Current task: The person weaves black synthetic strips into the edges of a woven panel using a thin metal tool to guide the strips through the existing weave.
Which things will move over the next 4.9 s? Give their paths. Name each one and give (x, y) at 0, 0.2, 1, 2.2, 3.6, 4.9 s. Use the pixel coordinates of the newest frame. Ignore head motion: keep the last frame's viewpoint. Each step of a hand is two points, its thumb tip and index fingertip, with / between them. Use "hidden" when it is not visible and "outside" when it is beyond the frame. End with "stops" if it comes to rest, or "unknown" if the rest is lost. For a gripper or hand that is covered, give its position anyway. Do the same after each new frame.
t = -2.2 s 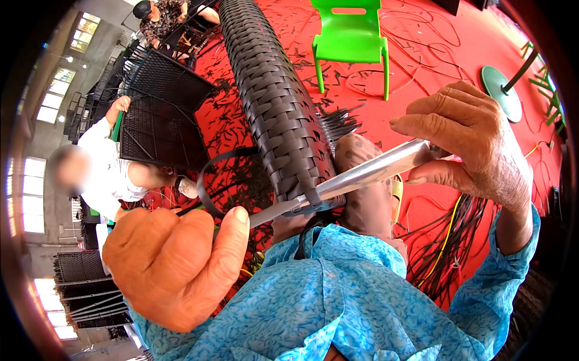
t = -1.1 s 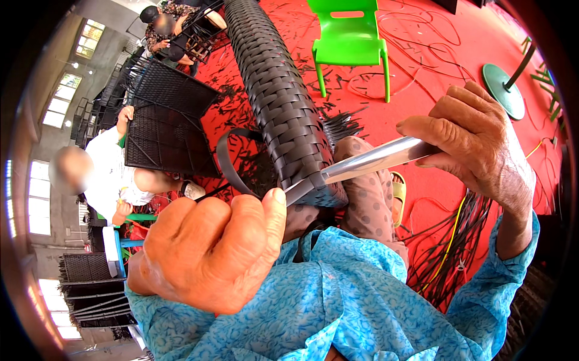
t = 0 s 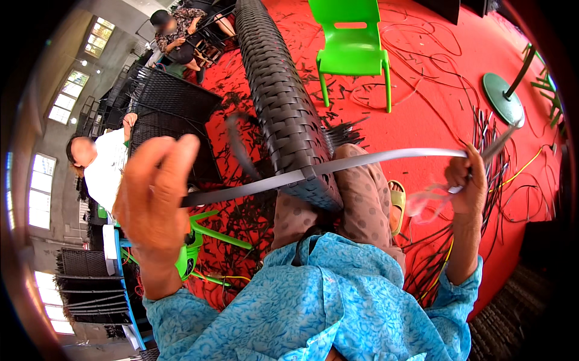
black woven panel: (285, 101) (285, 101) (285, 101) (285, 101) (285, 101) (261, 123)
thin metal weaving tool: (487, 155) (495, 194) (366, 117) (444, 147) (437, 124) (381, 98)
black synthetic strip: (294, 177) (263, 175) (205, 167) (327, 177) (356, 169) (293, 149)
left hand: (180, 164)/(189, 135) (122, 139)/(123, 118) (135, 61)/(139, 39) (258, 190)/(232, 152) (292, 207)/(305, 151) (262, 174)/(264, 173)
right hand: (473, 144)/(470, 164) (498, 181)/(495, 194) (342, 138)/(324, 127) (430, 153)/(425, 146) (411, 135)/(413, 151) (336, 130)/(326, 118)

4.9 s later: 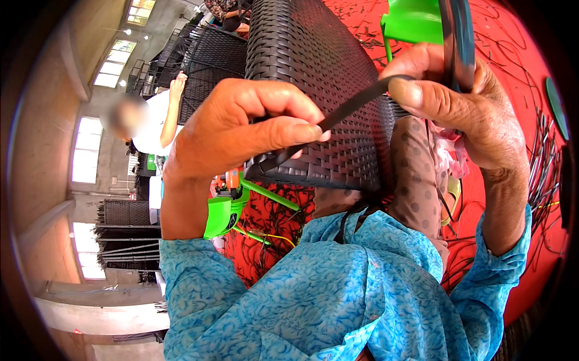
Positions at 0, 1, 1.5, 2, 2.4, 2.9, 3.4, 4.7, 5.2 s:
black woven panel: (317, 77) (318, 108) stops
thin metal weaving tool: (460, 59) (433, 71) (448, 105) (497, 209) (454, 144) (422, 190) (408, 196) (334, 172) (311, 193)
black synthetic strip: (351, 106) (315, 100) (331, 73) (345, 147) (393, 152) (324, 206) (283, 208) (184, 202) (284, 158)
left hand: (311, 132)/(314, 131) (241, 109)/(269, 125) (209, 46)/(209, 90) (158, 90)/(170, 115) (188, 159)/(169, 145) (264, 189)/(262, 178) (123, 180)/(122, 173) (214, 184)/(215, 158) (259, 149)/(239, 144)
right hand: (405, 88)/(392, 74) (368, 109)/(364, 96) (406, 137)/(400, 127) (482, 214)/(482, 214) (439, 167)/(438, 168) (398, 220)/(395, 213) (384, 229)/(380, 223) (305, 192)/(303, 197) (317, 201)/(316, 186)

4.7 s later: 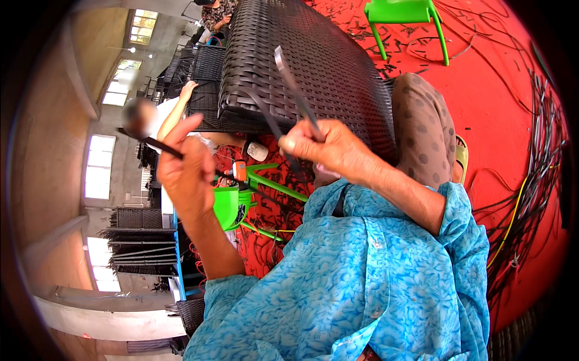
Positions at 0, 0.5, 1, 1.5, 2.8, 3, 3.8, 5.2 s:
black woven panel: (308, 72) (308, 72) (287, 72) (279, 73) (268, 63) (266, 54) (282, 56) (282, 56)
thin metal weaving tool: (306, 108) (295, 149) (312, 167) (294, 133) (277, 120) (272, 117) (294, 104) (294, 104)
black synthetic strip: (167, 149) (264, 115) (258, 129) (200, 152) (238, 140) (241, 125) (236, 126) (312, 54)
left hand: (195, 132)/(199, 111) (240, 106)/(222, 104) (244, 118)/(230, 106) (239, 126)/(218, 109) (206, 131)/(214, 124) (191, 132)/(213, 115) (220, 120)/(208, 117) unknown
right hand: (284, 141)/(287, 152) (306, 164)/(304, 150) (323, 175)/(312, 153) (345, 166)/(311, 135) (295, 130)/(288, 115) (291, 130)/(282, 108) (228, 166)/(235, 159) (433, 56)/(419, 33)

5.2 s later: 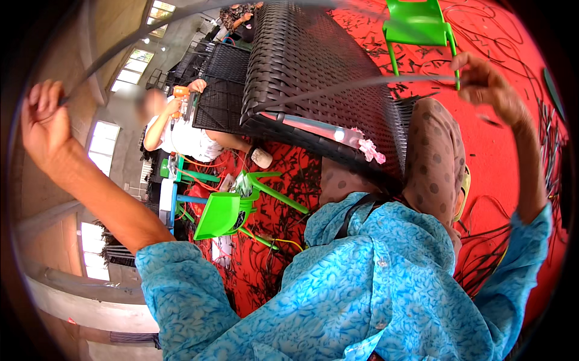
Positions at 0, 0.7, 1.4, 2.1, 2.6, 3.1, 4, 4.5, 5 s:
black synthetic strip: (353, 85) (314, 60) (302, 35) (319, 73) (335, 114) (476, 62) (412, 68) (319, 69) (288, 112)
right hand: (461, 93)/(450, 66) (384, 67)/(387, 75) (415, 83)/(410, 67) (358, 98)/(404, 15) (378, 120)/(373, 148) (535, 128)/(526, 147) (478, 87)/(471, 103) (412, 94)/(407, 114) (370, 127)/(369, 145)

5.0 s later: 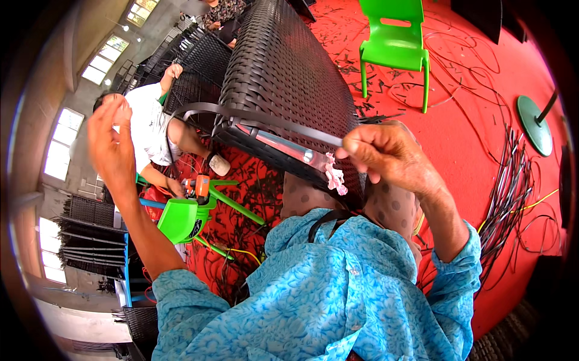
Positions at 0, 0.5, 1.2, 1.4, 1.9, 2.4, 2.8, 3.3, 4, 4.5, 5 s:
thin metal weaving tool: (289, 147) (289, 147) (289, 148) (292, 149) (285, 144) (281, 146) (280, 146) (281, 146) (280, 148) (282, 149) (336, 133)
black synthetic strip: (271, 120) (225, 115) (178, 125) (216, 119) (230, 147) (198, 104) (199, 98) (220, 65) (204, 92) (199, 92) (204, 88)
left hand: (128, 111)/(126, 100) (289, 204)/(307, 191) (162, 109)/(160, 94) (193, 139)/(196, 121) (216, 157)/(223, 139) (207, 147)/(226, 128) (217, 137)/(237, 120) (228, 127)/(240, 119) (206, 136)/(224, 115) (222, 143)/(236, 123) (225, 135)/(244, 124)
right hand: (349, 142)/(345, 157) (313, 189)/(310, 200) (307, 152)/(310, 133) (301, 170)/(303, 144) (302, 162)/(300, 141) (301, 163)/(298, 142) (300, 162)/(295, 144) (300, 161)/(294, 143) (296, 162)/(293, 146) (299, 148)/(295, 151) (343, 141)/(336, 150)

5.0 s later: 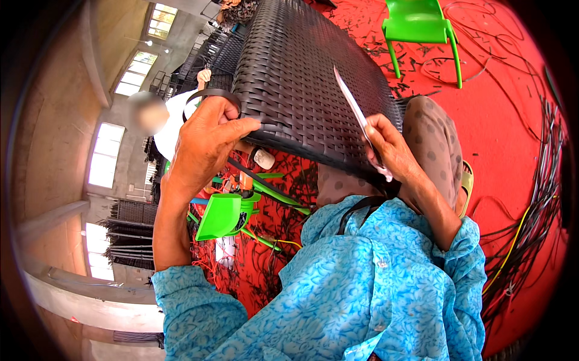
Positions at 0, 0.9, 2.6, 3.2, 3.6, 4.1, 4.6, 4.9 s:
black woven panel: (312, 81) (312, 81) (314, 95) (301, 109) (298, 112) (292, 115) (294, 113) (295, 111)
thin metal weaving tool: (359, 116) (299, 97) (332, 154) (325, 163) (334, 172) (331, 184) (330, 174) (331, 173)
black synthetic strip: (215, 92) (213, 100) (239, 119) (224, 131) (223, 124) stops
left hand: (243, 130)/(256, 118) (246, 133)/(253, 117) (220, 102)/(217, 97) (212, 121)/(206, 112) (207, 128)/(209, 111) (207, 131)/(209, 112) (211, 122)/(211, 106) (208, 123)/(209, 108)
right hand: (366, 123)/(361, 133) (277, 120)/(284, 135) (357, 166)/(344, 152) (356, 177)/(341, 157) (347, 180)/(341, 159) (343, 199)/(336, 177) (342, 192)/(336, 167) (338, 182)/(335, 161)

